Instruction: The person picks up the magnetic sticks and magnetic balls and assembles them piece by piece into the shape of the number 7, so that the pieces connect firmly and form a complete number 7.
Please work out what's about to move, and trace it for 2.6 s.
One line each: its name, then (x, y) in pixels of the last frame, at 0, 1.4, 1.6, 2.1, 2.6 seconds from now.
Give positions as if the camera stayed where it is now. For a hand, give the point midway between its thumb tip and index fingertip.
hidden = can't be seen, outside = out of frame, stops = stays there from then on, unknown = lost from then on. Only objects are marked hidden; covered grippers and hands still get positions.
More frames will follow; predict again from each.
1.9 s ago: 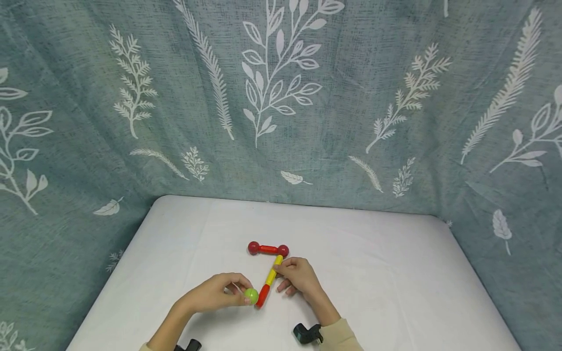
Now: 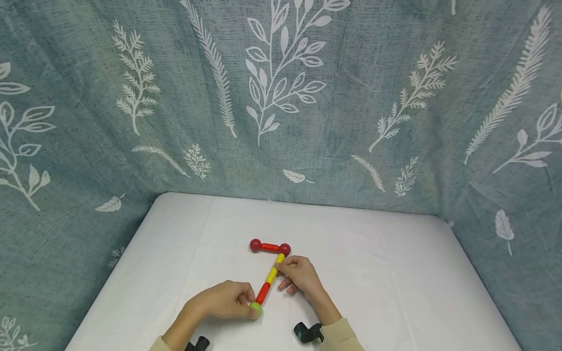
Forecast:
green magnetic ball: (255, 310) (255, 312) (258, 312) (278, 300) (288, 288)
red and yellow magnetic stick-and-ball assembly: (277, 267) (277, 267) (279, 266) (297, 256) (306, 251)
left hand: (263, 304) (266, 244) (268, 244) (284, 234) (294, 228)
right hand: (284, 263) (285, 263) (286, 263) (302, 253) (312, 247)

